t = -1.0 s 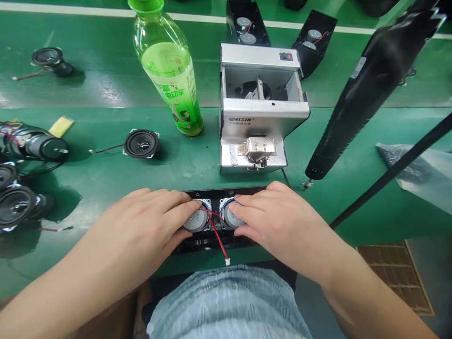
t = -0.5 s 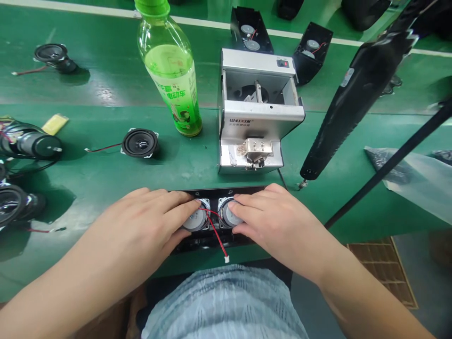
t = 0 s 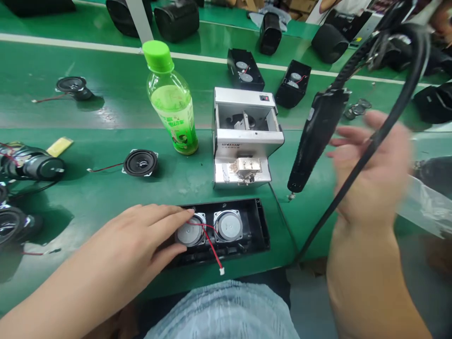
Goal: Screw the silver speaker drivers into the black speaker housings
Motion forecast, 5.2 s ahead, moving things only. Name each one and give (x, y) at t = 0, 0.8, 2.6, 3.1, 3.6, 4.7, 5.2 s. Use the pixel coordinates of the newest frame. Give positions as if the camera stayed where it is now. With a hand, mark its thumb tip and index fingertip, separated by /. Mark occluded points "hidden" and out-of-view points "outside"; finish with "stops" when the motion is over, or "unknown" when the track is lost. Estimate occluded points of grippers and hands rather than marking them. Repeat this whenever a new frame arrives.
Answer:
black electric screwdriver: (316, 137) hidden (300, 189) hidden hidden (330, 258) (316, 287)
left hand: (184, 240)/(190, 216) (217, 238)/(221, 228) (224, 235)/(226, 233) (227, 234)/(227, 228) (223, 237)/(226, 224) (226, 238)/(228, 220) (227, 239)/(227, 223)

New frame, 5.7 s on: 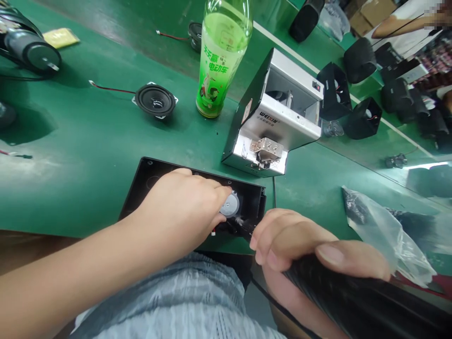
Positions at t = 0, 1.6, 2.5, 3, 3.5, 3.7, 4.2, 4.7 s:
left hand: (217, 215)/(222, 199) (217, 244)/(222, 230) (216, 238)/(223, 225) (217, 234)/(221, 224) (216, 232)/(222, 225) (212, 228)/(223, 221) (191, 202)/(202, 200) (194, 200)/(203, 200)

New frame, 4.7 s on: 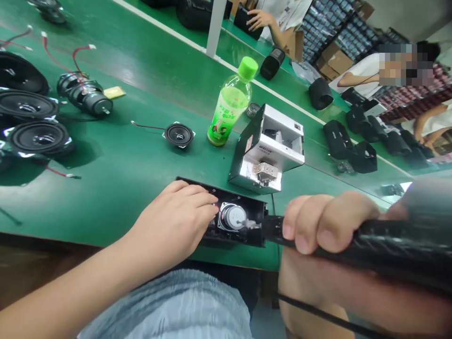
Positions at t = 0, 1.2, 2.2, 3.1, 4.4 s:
black electric screwdriver: hidden (283, 234) (293, 287) hidden (318, 149)
left hand: (212, 212)/(217, 213) (211, 214)/(215, 215) (209, 217)/(215, 217) (197, 208)/(205, 205) (202, 205)/(205, 204)

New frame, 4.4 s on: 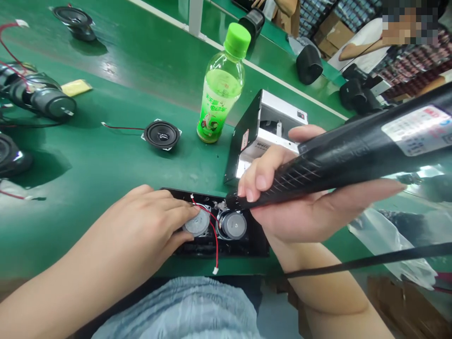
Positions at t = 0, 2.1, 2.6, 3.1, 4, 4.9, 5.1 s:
black electric screwdriver: (346, 155) outside (397, 206) (302, 298) outside outside outside
left hand: (194, 220)/(200, 215) (191, 228)/(196, 213) (190, 228)/(199, 214) (193, 230)/(197, 226) (194, 235)/(202, 221) (189, 230)/(201, 218) (206, 233)/(214, 223)

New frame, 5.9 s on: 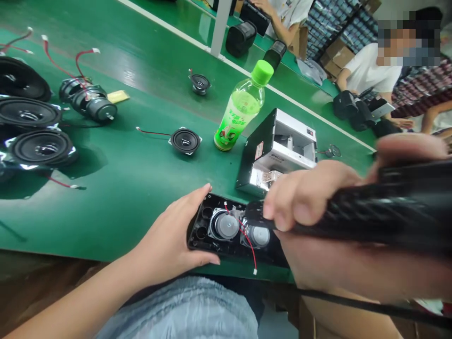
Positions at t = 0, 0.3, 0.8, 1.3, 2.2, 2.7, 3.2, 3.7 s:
black electric screwdriver: (367, 209) (327, 175) (313, 173) (278, 179) (411, 154) (398, 159) (345, 267) (318, 248)
left hand: (217, 255)/(208, 186) (219, 262)/(209, 187) (220, 262)/(210, 186) (214, 248)/(207, 187) (209, 242)/(201, 184) (212, 247)/(204, 185) (218, 259)/(211, 186) (219, 262)/(212, 187)

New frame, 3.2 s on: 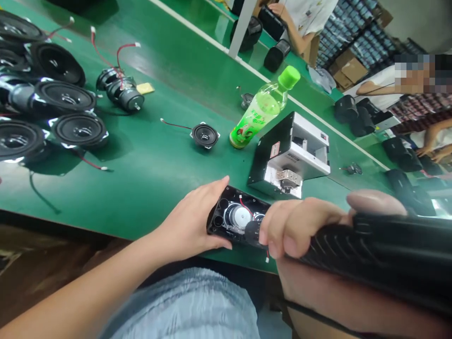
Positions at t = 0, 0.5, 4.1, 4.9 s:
black electric screwdriver: hidden (280, 235) (336, 182) (336, 182)
silver and black speaker driver: hidden hidden (346, 173) (342, 242)
right hand: (396, 252)/(376, 206) (356, 237)/(306, 194) (355, 162)/(342, 160) (339, 234)/(341, 233)

